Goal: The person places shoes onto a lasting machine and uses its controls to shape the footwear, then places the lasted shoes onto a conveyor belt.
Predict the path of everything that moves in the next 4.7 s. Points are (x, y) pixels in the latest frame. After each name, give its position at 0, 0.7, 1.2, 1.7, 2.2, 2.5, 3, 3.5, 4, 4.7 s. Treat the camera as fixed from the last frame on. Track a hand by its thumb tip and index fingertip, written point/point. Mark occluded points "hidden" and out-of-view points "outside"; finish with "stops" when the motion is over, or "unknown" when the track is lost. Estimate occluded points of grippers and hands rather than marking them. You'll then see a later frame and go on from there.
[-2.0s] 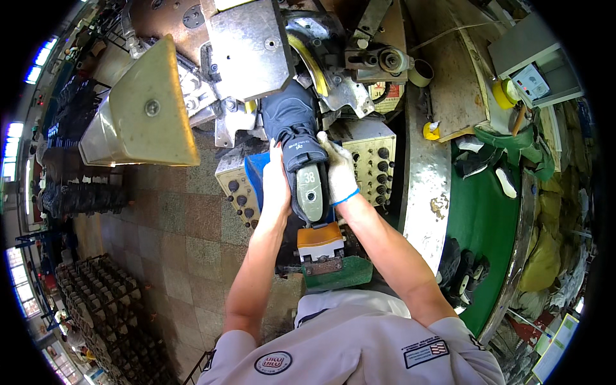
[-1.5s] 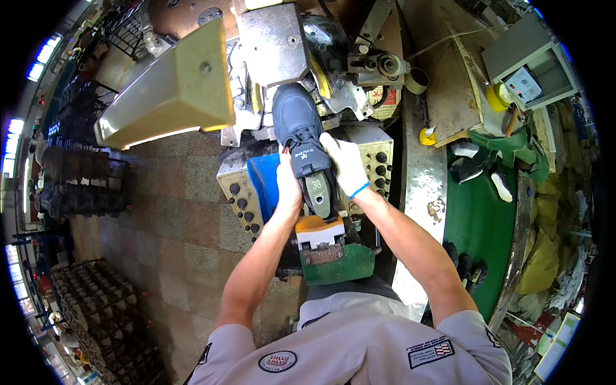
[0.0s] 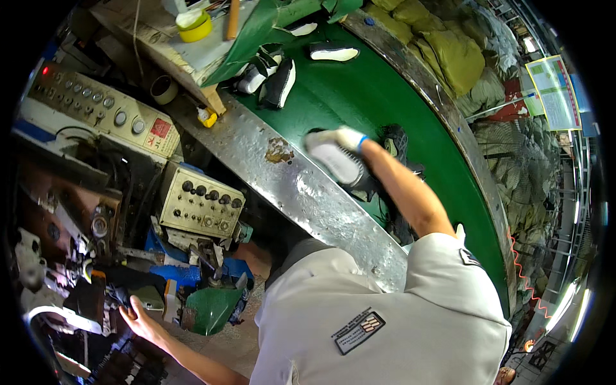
black sneaker on a last: (279, 84) (258, 93) (265, 124) (183, 227) (134, 279) (130, 283) (124, 284) stops
black sneaker on a last: (339, 162) (326, 132) stops
left hand: (129, 299)/(124, 303) (159, 337)/(147, 333) (149, 330)/(146, 328) (108, 269)/(103, 262) (116, 290)/(118, 290) (115, 292)/(107, 288) (110, 290)/(111, 289) (116, 290)/(122, 277) (112, 291)/(122, 276) (121, 286)/(127, 266)
right hand: (295, 136)/(299, 141) (253, 94)/(267, 97) (274, 123)/(261, 125) (176, 213)/(172, 216) (124, 268)/(124, 259) (124, 267)/(123, 261) (118, 269)/(117, 260) (114, 265)/(115, 261) (117, 261)/(120, 265) (117, 261)/(131, 264)

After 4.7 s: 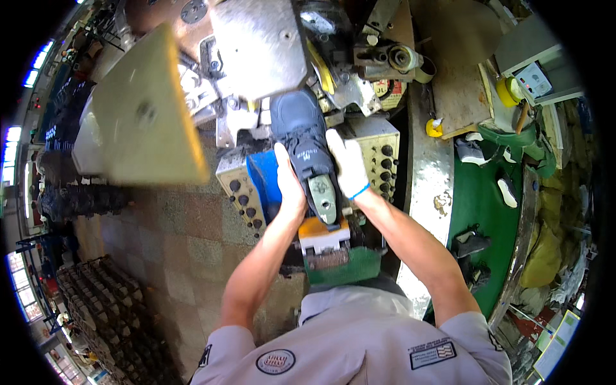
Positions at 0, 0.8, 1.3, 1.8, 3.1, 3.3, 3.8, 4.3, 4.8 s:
black sneaker on a last: hidden (288, 222) (246, 272) (454, 246) hidden hidden hidden hidden hidden
black sneaker on a last: (506, 191) (506, 191) (506, 191) (506, 191) (505, 200) (502, 204) (424, 210) (322, 181) (304, 153)
left hand: (275, 148)/(305, 145) (301, 219)/(281, 225) (249, 271)/(233, 257) (281, 163)/(240, 154) (298, 210)/(295, 216) (304, 218)/(302, 226) (394, 166)/(388, 159) (277, 150)/(273, 148) (277, 150)/(300, 149)
right hand: (328, 136)/(323, 153) (425, 213)/(418, 210) (412, 218)/(396, 202) (471, 227)/(460, 220) (503, 193)/(501, 199) (501, 209)/(496, 200) (428, 203)/(415, 194) (348, 159)/(333, 147) (327, 135)/(316, 134)

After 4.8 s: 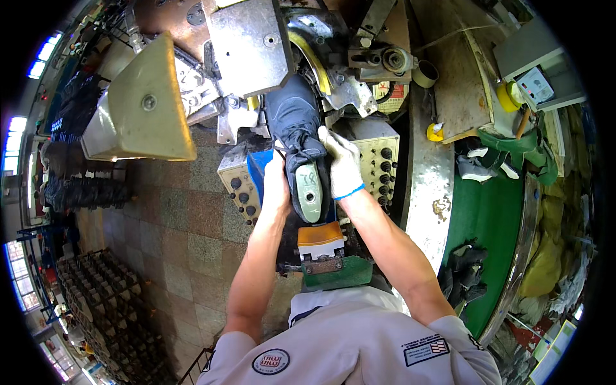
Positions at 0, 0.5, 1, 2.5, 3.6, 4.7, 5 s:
light grey sneaker on a last: (475, 168) (475, 168) (475, 168) (475, 168) (472, 207) (305, 158) (298, 153)
left hand: (276, 146)/(299, 146) (278, 145)/(300, 143) (279, 173)/(288, 166) (278, 176)/(239, 162) (250, 234)/(244, 234) (270, 157)/(257, 139) (276, 155)/(281, 147)
right hand: (324, 132)/(314, 131) (325, 134)/(316, 135) (372, 141)/(351, 142) (493, 262)/(483, 259) (469, 214)/(463, 206) (330, 150)/(318, 135) (322, 142)/(313, 130)

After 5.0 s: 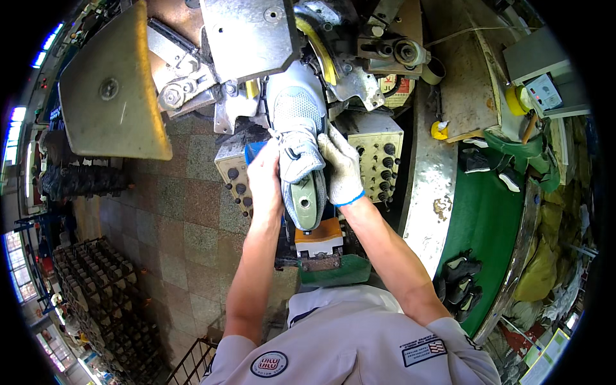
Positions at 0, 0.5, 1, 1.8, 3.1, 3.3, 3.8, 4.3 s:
light grey sneaker on a last: (298, 144) (299, 146) (302, 147) (309, 147) (313, 153) (314, 162) (316, 146) (324, 133)
left hand: (274, 146)/(280, 138) (270, 144)/(296, 142) (274, 145)/(298, 144) (274, 143)/(302, 139) (282, 148)/(298, 139) (276, 143)/(302, 144) (276, 146)/(296, 150) (308, 214)/(280, 200)
right hand: (325, 133)/(315, 120) (319, 137)/(312, 133) (315, 142)/(313, 136) (323, 133)/(315, 134) (319, 132)/(316, 132) (322, 133)/(317, 135) (333, 136)/(327, 131) (429, 216)/(423, 204)

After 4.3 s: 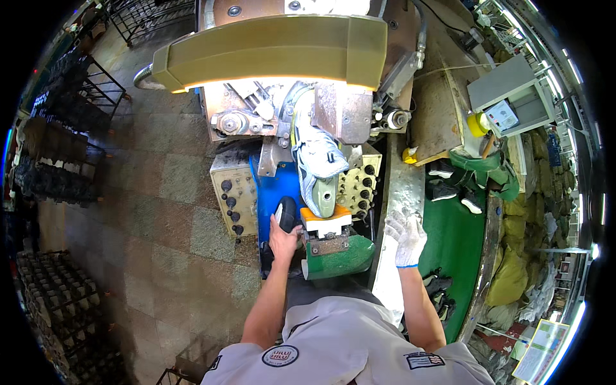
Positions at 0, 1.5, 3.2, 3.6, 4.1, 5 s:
black sneaker on a last: (287, 216) (434, 284) (425, 289) stops
light grey sneaker on a last: (317, 154) (326, 180) (457, 275) (448, 256) (439, 259) (439, 259)
black sneaker on a last: (443, 192) (443, 192) (443, 192) (443, 192) (441, 198) (400, 207)
left hand: (299, 227)/(271, 215) (354, 209)/(340, 187) (470, 254)/(463, 256) (388, 216)/(381, 208) (334, 228)/(334, 223) (379, 166)/(375, 163)
right hand: (413, 217)/(405, 210) (448, 255)/(450, 256) (472, 263)/(466, 249) (447, 244)/(451, 248) (439, 199)/(435, 212) (416, 209)/(400, 196)

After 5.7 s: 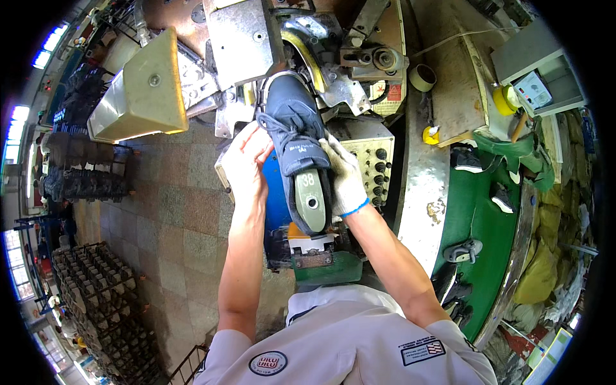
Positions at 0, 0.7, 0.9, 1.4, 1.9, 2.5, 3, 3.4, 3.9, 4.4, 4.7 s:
black sneaker on a last: (298, 149) (288, 142) (289, 144) (293, 144) (291, 147) (287, 149) (283, 150) (281, 151) (288, 218) hidden hidden
black sneaker on a last: (501, 196) (501, 196) (501, 196) (501, 196) (501, 196) (501, 196) (495, 211) (442, 209) (337, 187) (296, 145) (290, 144)
left hand: (262, 137)/(256, 125) (264, 140)/(292, 143) (266, 143)/(293, 146) (271, 144)/(297, 148) (300, 167)/(272, 151) (268, 153)/(251, 170) (241, 157)/(231, 171) (265, 198)/(258, 177) (293, 153)/(295, 151) (260, 119)/(256, 110) (262, 133)/(284, 135)
right hand: (324, 142)/(316, 131) (312, 135)/(303, 133) (312, 136)/(304, 136) (317, 136)/(308, 139) (434, 206)/(426, 202) (490, 203)/(484, 213) (493, 213)/(490, 207) (448, 215)/(437, 206) (361, 178)/(348, 164) (317, 132)/(314, 118) (313, 130)/(308, 124)

